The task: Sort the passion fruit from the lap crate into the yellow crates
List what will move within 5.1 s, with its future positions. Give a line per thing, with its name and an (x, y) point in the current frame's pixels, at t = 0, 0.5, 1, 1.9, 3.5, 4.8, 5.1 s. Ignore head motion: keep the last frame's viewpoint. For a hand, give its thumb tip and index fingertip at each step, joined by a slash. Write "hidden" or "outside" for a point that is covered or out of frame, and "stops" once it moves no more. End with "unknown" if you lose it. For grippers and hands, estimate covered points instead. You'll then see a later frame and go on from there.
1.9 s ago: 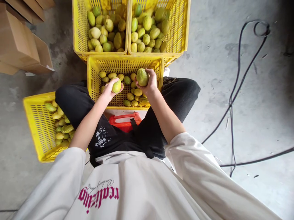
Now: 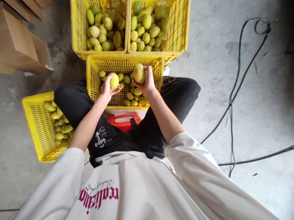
yellow passion fruit: (113, 81) (115, 81) (113, 80) (111, 88) hidden hidden hidden
yellow-green passion fruit: (140, 73) (138, 72) (133, 53) outside hidden hidden hidden
green passion fruit: hidden hidden hidden hidden (128, 106) (113, 72) (98, 81)
large yellowish passion fruit: hidden hidden hidden hidden hidden (123, 90) (133, 93)
left hand: (111, 70)/(115, 77) (111, 73)/(114, 75) (110, 66)/(114, 73) (108, 82)/(110, 81) (130, 109)/(127, 105) (102, 48)/(112, 62) (87, 60)/(100, 68)
right hand: (143, 62)/(141, 68) (136, 63)/(138, 67) unknown

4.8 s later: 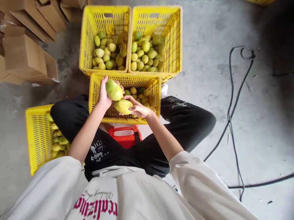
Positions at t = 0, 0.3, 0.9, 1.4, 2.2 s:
green passion fruit: (114, 90) (100, 98) (106, 94) (104, 92) (102, 90)
large yellowish passion fruit: (123, 106) (132, 111) (149, 96) (149, 95) (149, 93)
left hand: (106, 70)/(114, 81) (91, 80)/(102, 87) (99, 77)/(107, 79) unknown
right hand: (127, 111)/(123, 100) (132, 114)/(124, 104) (144, 75)/(144, 86) unknown

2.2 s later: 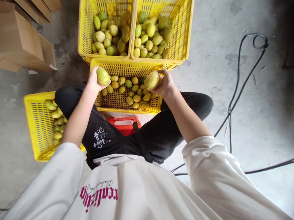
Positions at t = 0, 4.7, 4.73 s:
green passion fruit: (103, 76) (101, 85) (100, 85)
left hand: (96, 64)/(101, 67) (96, 74)/(100, 77) (95, 73)/(98, 76)
right hand: (152, 61)/(151, 74) (153, 66)/(149, 71) (153, 66)/(150, 71)

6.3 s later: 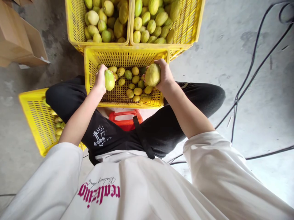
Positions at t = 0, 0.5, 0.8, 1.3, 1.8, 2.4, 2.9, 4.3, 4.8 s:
green passion fruit: (109, 80) (112, 79) (113, 79) (109, 82) (114, 83) (116, 85) hidden (111, 84) (110, 83)
large yellowish passion fruit: (153, 75) (146, 71) (144, 70) (148, 74) (149, 73) (148, 73) (147, 74) (148, 76) (148, 77)
right hand: (151, 55)/(145, 61) (149, 55)/(142, 58) (140, 51)/(143, 58) (148, 49)/(144, 65) (147, 50)/(147, 63) (149, 50)/(148, 63) (145, 49)/(145, 64) (145, 51)/(148, 67) (142, 53)/(147, 67)

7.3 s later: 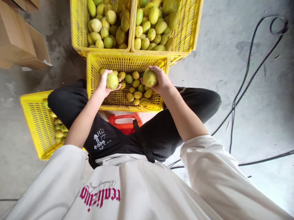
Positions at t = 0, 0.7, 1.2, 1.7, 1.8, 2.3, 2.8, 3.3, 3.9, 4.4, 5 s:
green passion fruit: (112, 81) (114, 81) (113, 83) (112, 82) (112, 83) (116, 84) (116, 85) (118, 85) (115, 83) (117, 85) (114, 84)
left hand: (108, 68)/(114, 73) (110, 68)/(111, 72) (112, 68)/(111, 73) (109, 68)/(109, 73) (108, 69)/(108, 74) (115, 71)/(114, 74) (114, 69)/(116, 75) (113, 66)/(112, 77) (111, 68)/(114, 75) (118, 72)/(117, 73) (109, 73)/(115, 75)
right hand: (147, 53)/(148, 67) (141, 57)/(143, 70) (144, 57)/(143, 70) (146, 56)/(144, 69) (149, 56)/(146, 70) (146, 55)/(144, 67) (147, 58)/(147, 68) (146, 56)/(147, 69) (145, 55)/(144, 67) (145, 56)/(145, 69) (139, 62)/(138, 72)

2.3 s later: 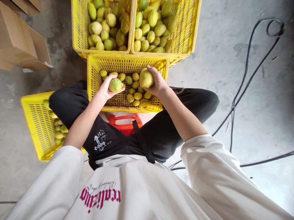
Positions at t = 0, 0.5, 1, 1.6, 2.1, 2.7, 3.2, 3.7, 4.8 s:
green passion fruit: (116, 86) (116, 86) (118, 87) (115, 84) (117, 87) (114, 85) (118, 89) (107, 41) (115, 29)
large yellowish passion fruit: (147, 79) (148, 78) (147, 79) (147, 79) (146, 79) (146, 80) (145, 80) (171, 22) (176, 29)
left hand: (115, 73)/(115, 76) (115, 71)/(116, 77) (113, 67)/(112, 78) (111, 70)/(114, 76) (118, 73)/(117, 74) (109, 75)/(115, 77) (120, 76)/(120, 81) (93, 50)/(103, 47) (121, 88)/(117, 85)
right hand: (146, 57)/(144, 69) (147, 59)/(147, 69) (146, 58)/(146, 71) (145, 57)/(144, 69) (145, 58)/(145, 70) (139, 63)/(138, 73) (141, 63)/(141, 71) (193, 21)/(155, 38) (133, 88)/(131, 90)

